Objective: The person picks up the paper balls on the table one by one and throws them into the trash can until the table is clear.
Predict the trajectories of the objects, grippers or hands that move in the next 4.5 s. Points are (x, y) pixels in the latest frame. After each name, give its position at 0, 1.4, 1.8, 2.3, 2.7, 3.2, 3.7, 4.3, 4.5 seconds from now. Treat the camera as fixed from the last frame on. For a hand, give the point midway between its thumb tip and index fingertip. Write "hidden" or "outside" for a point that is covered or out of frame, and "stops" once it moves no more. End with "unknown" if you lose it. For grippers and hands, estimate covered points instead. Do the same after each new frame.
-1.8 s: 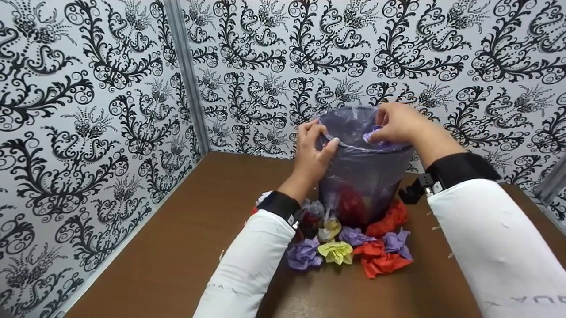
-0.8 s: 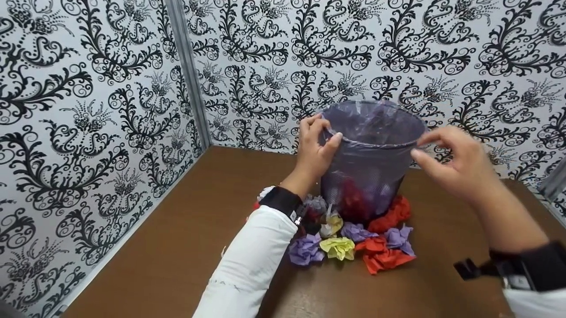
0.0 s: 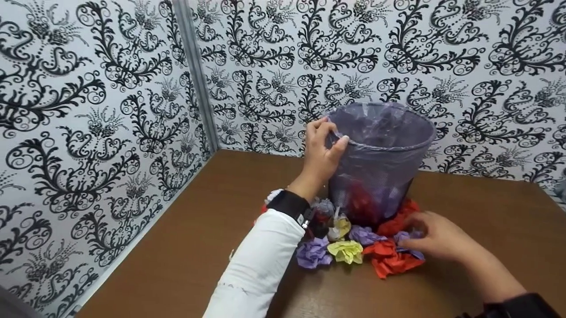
purple paper ball: (408, 242) (420, 233) (437, 217) (465, 196) (474, 165) (467, 112) (430, 79) (390, 104) (385, 115)
right hand: (402, 238) (423, 233) (441, 219) (472, 198) (483, 168) (473, 116) (435, 77) (393, 103) (387, 115)

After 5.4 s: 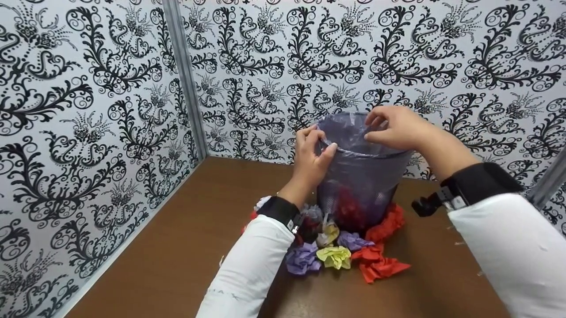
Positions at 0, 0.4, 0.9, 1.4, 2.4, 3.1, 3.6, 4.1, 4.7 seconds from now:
red paper ball: (378, 264) (378, 264) (378, 264) (371, 263) (375, 267) (386, 260) (401, 245) (420, 229) (436, 199)
right hand: (368, 134) (377, 148) (391, 212) (374, 258) (381, 271) (388, 264) (404, 250) (422, 234) (438, 206)

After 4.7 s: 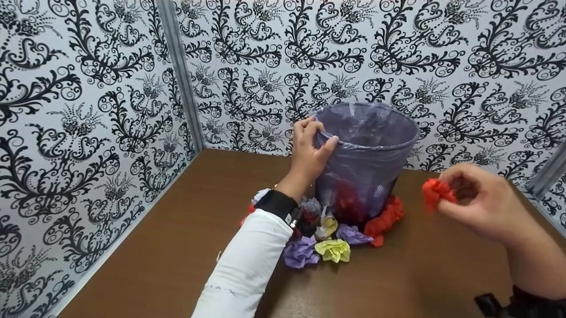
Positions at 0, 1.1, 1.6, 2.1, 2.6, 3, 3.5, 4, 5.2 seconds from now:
red paper ball: (438, 193) (395, 77) (363, 103) (363, 136) hidden hidden hidden hidden hidden
right hand: (439, 200) (395, 81) (368, 107) (362, 121) (372, 124) (398, 162) (387, 211) (377, 228) (389, 236)

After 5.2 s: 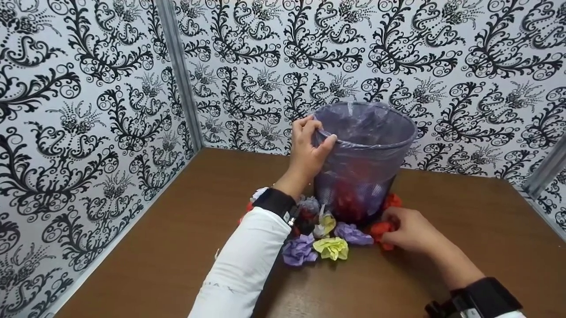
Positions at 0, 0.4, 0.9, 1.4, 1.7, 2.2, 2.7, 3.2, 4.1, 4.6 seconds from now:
red paper ball: (382, 231) (404, 207) (433, 175) (444, 112) (426, 81) (384, 76) (355, 116) hidden hidden hidden
right hand: (387, 234) (407, 210) (433, 178) (446, 118) (428, 83) (383, 80) (359, 116) (361, 117) (417, 156) (388, 201)

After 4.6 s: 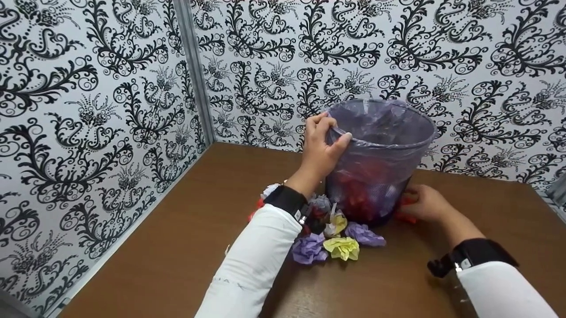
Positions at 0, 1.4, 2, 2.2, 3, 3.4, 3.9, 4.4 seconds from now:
red paper ball: (407, 209) (438, 194) (467, 137) (460, 109) (406, 85) (390, 114) (386, 140) hidden
right hand: (402, 203) (432, 202) (455, 149) (446, 121) (398, 86) (385, 117) (384, 127) (390, 124)

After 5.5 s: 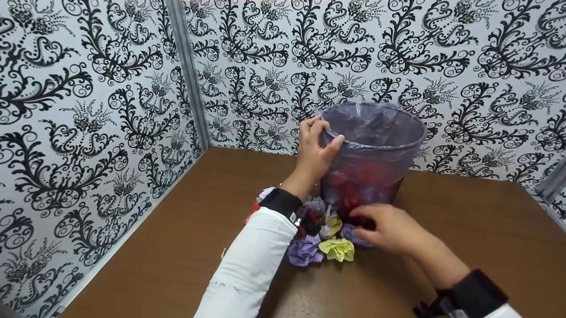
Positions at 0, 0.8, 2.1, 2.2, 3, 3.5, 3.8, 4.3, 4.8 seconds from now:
purple paper ball: (353, 234) (357, 235) (375, 209) (379, 203) (415, 89) (385, 83) (375, 99) (368, 137) hidden
right hand: (355, 226) (356, 242) (388, 221) (395, 215) (425, 106) (394, 94) (387, 110) (384, 124) (368, 146)

